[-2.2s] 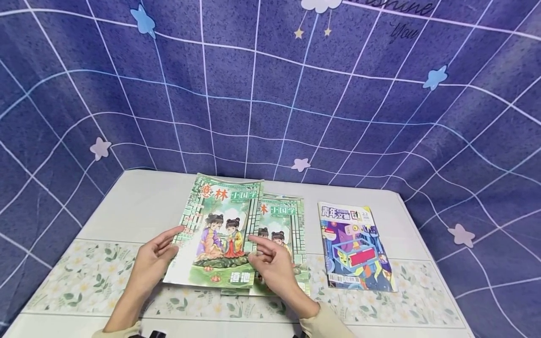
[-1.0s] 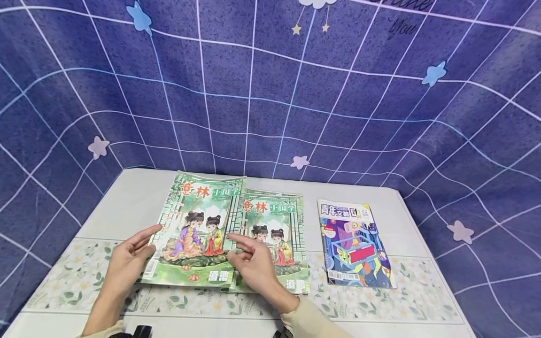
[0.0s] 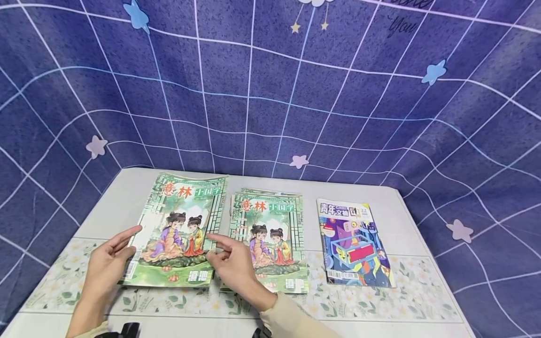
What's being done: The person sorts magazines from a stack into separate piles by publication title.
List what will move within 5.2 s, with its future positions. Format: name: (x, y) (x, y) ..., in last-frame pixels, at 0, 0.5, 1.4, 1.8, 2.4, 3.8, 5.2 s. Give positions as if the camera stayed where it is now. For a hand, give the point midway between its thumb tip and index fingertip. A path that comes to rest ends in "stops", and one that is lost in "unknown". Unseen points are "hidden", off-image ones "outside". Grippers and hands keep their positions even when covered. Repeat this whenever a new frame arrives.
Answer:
green illustrated Yilin magazine: (179, 227) (170, 229) (169, 235) stops
left hand: (132, 236) (121, 236) (121, 239) (121, 239) (120, 238) (120, 239) (125, 235)
right hand: (201, 245) (191, 247) (189, 250) (191, 249) (193, 250) (195, 247) (199, 246)

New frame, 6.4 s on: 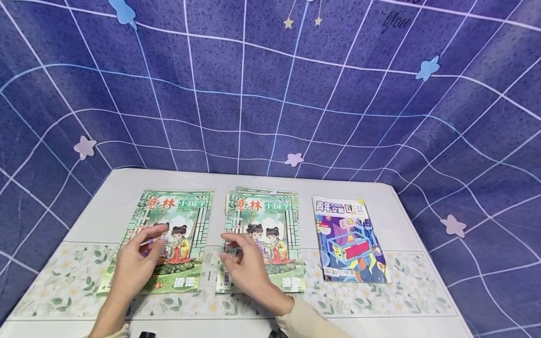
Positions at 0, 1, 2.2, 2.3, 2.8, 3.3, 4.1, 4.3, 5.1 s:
left hand: (161, 232) (194, 237) (214, 240) (214, 241) (218, 244) (218, 246) (217, 246) (217, 246) (223, 247)
right hand: (215, 247) (245, 249) (271, 248) (272, 248) (281, 249) (289, 248) stops

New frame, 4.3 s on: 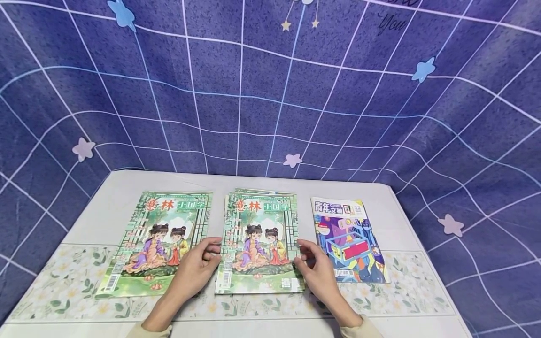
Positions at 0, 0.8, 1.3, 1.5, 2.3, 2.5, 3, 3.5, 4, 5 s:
green illustrated Yilin magazine: (261, 240) (262, 240) (261, 239) (261, 239) (260, 238) (260, 238) (260, 239) (260, 239) (260, 237) (251, 235)
right hand: (290, 250) (290, 250) (289, 250) (289, 250) (290, 250) (288, 251) (285, 254) (284, 254) (284, 252) (276, 251)

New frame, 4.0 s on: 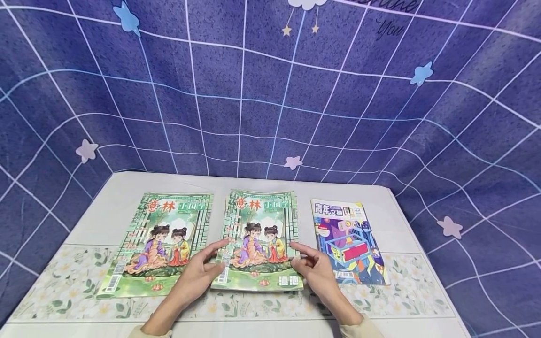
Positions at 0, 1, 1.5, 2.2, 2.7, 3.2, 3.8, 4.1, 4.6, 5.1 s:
green illustrated Yilin magazine: (260, 238) (251, 236) (241, 236) (227, 237) (221, 236) (215, 235) (204, 238) (200, 237) (189, 237) (182, 239)
left hand: (221, 252) (212, 250) (203, 252) (188, 253) (180, 252) (173, 252) (162, 254) (157, 253) (146, 253) (140, 254)
right hand: (285, 253) (277, 252) (268, 253) (254, 252) (247, 251) (239, 251) (228, 252) (225, 252) (216, 250) (209, 250)

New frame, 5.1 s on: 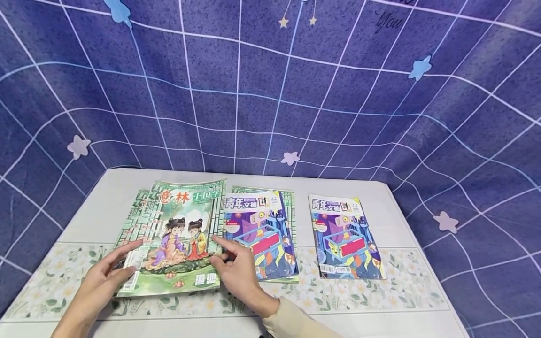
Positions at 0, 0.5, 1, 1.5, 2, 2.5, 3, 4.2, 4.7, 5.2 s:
left hand: (135, 252) (132, 251) (129, 250) (126, 249) (120, 252) (117, 252) (119, 253) (119, 252) (119, 250) (134, 246)

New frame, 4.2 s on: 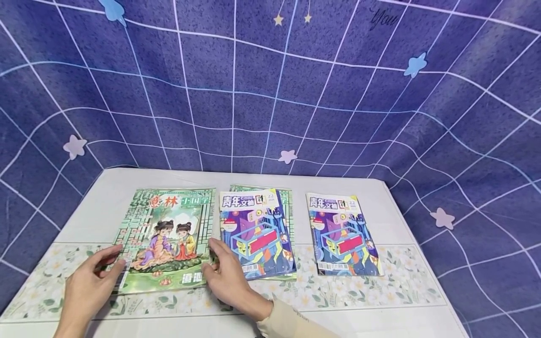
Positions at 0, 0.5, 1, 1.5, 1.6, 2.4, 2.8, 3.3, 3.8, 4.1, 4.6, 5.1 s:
left hand: (116, 251) (116, 250) (132, 245) (160, 244) (167, 243) (199, 245) (206, 245) (212, 245) (214, 247) (215, 246) (215, 248) (218, 251)
right hand: (200, 250) (202, 249) (210, 247) (219, 247) (221, 248) (237, 248) (248, 247) (264, 246) (276, 244) (281, 244) stops

